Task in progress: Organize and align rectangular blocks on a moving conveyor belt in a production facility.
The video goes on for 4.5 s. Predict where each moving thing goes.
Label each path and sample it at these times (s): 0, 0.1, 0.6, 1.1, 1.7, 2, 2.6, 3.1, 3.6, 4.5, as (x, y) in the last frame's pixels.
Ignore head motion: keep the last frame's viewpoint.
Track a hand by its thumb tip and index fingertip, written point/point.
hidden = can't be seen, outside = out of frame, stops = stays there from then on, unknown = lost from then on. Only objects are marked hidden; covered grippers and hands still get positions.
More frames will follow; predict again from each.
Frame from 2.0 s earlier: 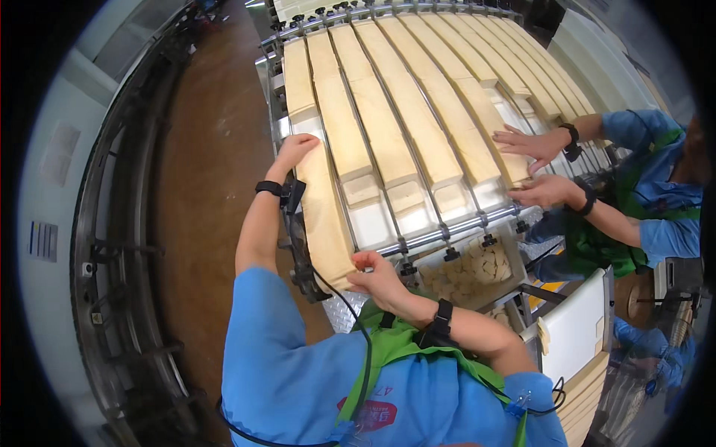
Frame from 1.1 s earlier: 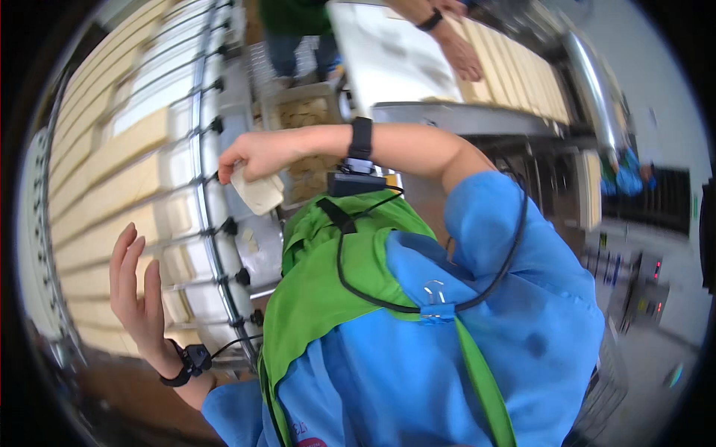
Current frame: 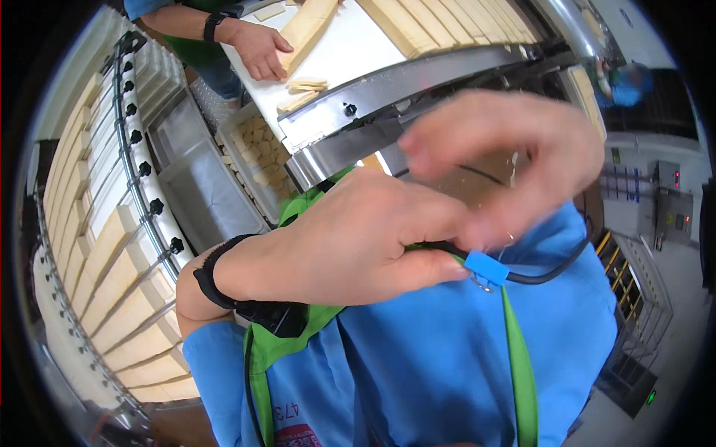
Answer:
left hand: (443, 276)/(450, 251) (434, 267)/(446, 247) (420, 284)/(435, 260) (384, 297)/(399, 278) (350, 271)/(364, 257) (347, 272)/(373, 270) (371, 340)/(396, 307) (410, 342)/(392, 309) (416, 350)/(409, 319) (342, 344)/(351, 300)
right hand: (489, 220)/(466, 226) (482, 237)/(471, 267) (455, 277)/(447, 284) (435, 278)/(430, 291) (492, 347)/(493, 352) (469, 315)/(474, 334) (487, 292)/(474, 320) (518, 293)/(517, 319) (526, 296)/(505, 310) (479, 270)/(459, 275)

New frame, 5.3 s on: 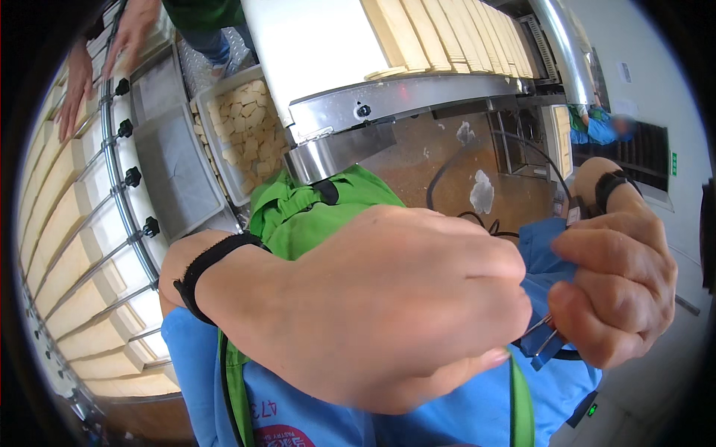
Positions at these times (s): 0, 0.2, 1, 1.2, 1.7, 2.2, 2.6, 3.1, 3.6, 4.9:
long stack of pastry strips: hidden hidden hidden hidden (404, 19) (404, 19) (404, 19) (383, 26) (333, 32) (175, 352)
left hand: (490, 349)/(499, 334) (483, 348)/(493, 329) (490, 325)/(498, 314) (500, 320)/(500, 309) (474, 342)/(479, 321) (448, 357)/(487, 342) (338, 10)/(339, 6) outside (283, 28)/(258, 19) (139, 358)/(136, 364)
right hand: (544, 299)/(575, 302) (544, 314)/(575, 316) (558, 317)/(555, 342) (560, 322)/(563, 349) (563, 328)/(566, 325) (502, 51)/(501, 57) (407, 65)/(426, 67) (379, 68)/(410, 59) (378, 71)/(388, 39) (212, 338)/(200, 326)

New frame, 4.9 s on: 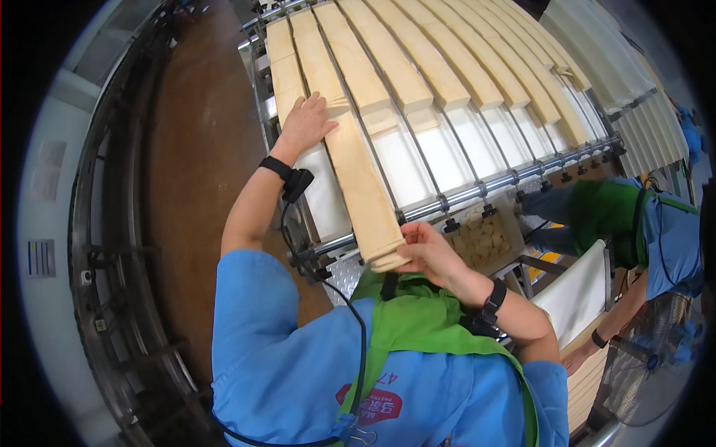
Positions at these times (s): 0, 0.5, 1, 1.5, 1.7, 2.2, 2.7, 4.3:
long stack of pastry strips: (360, 184) (359, 177) (366, 148) stops
small pastry offcut: (387, 260) (387, 236) (486, 236) hidden hidden hidden hidden hidden
left hand: (335, 121)/(323, 111) (384, 227)/(380, 188) (352, 206)/(335, 172) (345, 187)/(327, 160) (340, 184)/(323, 158) (337, 184)/(323, 159) (345, 189)/(324, 164) (500, 211)/(509, 206)
right hand: (399, 248)/(400, 231) (394, 225)/(398, 195) (494, 237)/(498, 215) (511, 293)/(514, 284) (503, 294)/(502, 291) (495, 296)/(496, 293) (494, 294)/(495, 288) (552, 350)/(558, 357)

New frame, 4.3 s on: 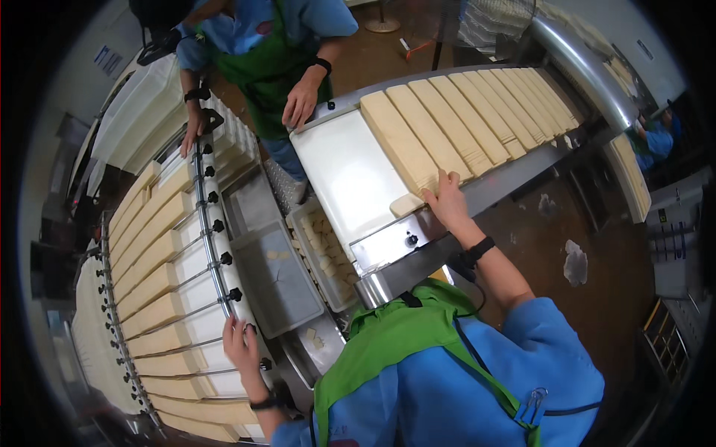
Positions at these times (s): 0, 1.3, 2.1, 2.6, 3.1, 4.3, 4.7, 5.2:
long stack of pastry strips: (399, 143) (335, 189) (245, 388) (223, 386) (218, 387) (209, 390) stops
long stack of pastry strips: (450, 126) (450, 126) (450, 126) (450, 126) (450, 126) (450, 126) (450, 126) (401, 146)
small pastry offcut: hidden hidden (281, 389) (264, 386) (296, 289) hidden hidden hidden
left hand: (251, 326)/(245, 317) (288, 179)/(278, 187) (211, 380)/(211, 382) (227, 391)/(213, 385) (256, 386)/(247, 380) (251, 378)/(243, 381) (249, 377)/(242, 380) (257, 326)/(251, 318)
right hand: (424, 194)/(437, 178) (394, 203)/(394, 170) (273, 383)/(260, 373) (258, 380)/(243, 368) (299, 290)/(283, 272) (350, 288)/(351, 286) (359, 268)/(350, 265) (423, 195)/(435, 176)

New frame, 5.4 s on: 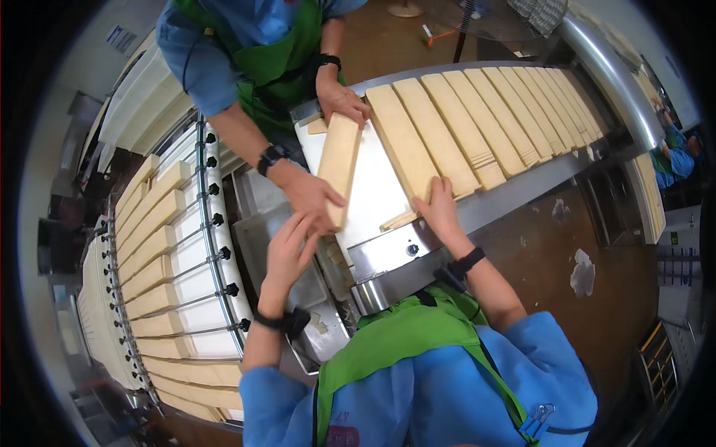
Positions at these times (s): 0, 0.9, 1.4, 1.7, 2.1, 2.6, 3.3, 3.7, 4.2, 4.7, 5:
long stack of pastry strips: (403, 143) (360, 174) (243, 311) (227, 342) (218, 340) (199, 347) (197, 358) stops
long stack of pastry strips: (461, 129) (461, 129) (461, 129) (461, 129) (461, 129) (461, 129) (424, 134) (415, 142) (389, 158) (281, 221) (223, 305)
small pastry offcut: hidden hidden hidden (257, 347) (248, 342) (298, 269) hidden hidden hidden hidden hidden
left hand: (313, 236)/(310, 218) (315, 161)/(299, 152) (186, 319)/(190, 319) (188, 332)/(193, 335) (190, 336)/(186, 334) (234, 338)/(221, 323) (412, 137)/(411, 115) (396, 95)/(390, 89) (357, 122)/(346, 114) (234, 221)/(224, 230) (183, 304)/(186, 304)
right hand: (418, 199)/(435, 179) (412, 207)/(419, 167) (290, 303)/(272, 272) (240, 340)/(230, 327) (240, 338)/(225, 325) (327, 243)/(327, 225) (437, 190)/(455, 176) (429, 194)/(447, 179) (424, 204)/(437, 176) (353, 220)/(341, 180) (247, 286)/(236, 255)

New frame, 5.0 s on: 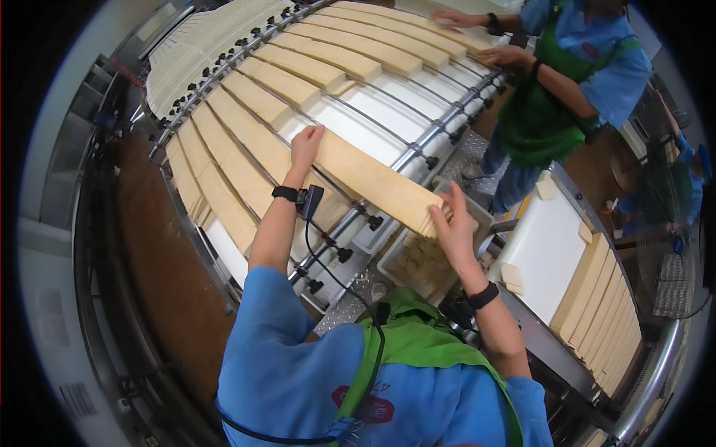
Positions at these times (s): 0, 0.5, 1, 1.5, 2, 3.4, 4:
long stack of pastry strips: (378, 184) (322, 135) stops
long stack of pastry strips: (580, 285) (580, 285) (577, 277) (563, 287) (532, 237) (382, 106) (382, 106)
long stack of pastry strips: (598, 309) (598, 309) (598, 309) (598, 309) (598, 309) (598, 309) (578, 280)
left hand: (325, 129)/(322, 131) (363, 138)/(358, 117) (539, 233)/(547, 222) (587, 240)/(590, 232) (518, 200)/(508, 180) (540, 237)/(550, 226) (593, 250)/(598, 240)
right hand: (434, 209)/(454, 184) (381, 197)/(387, 174) (549, 314)/(564, 320) (541, 311)/(555, 318) (531, 291)/(555, 275) (558, 305)/(572, 307) (554, 316)/(567, 325)

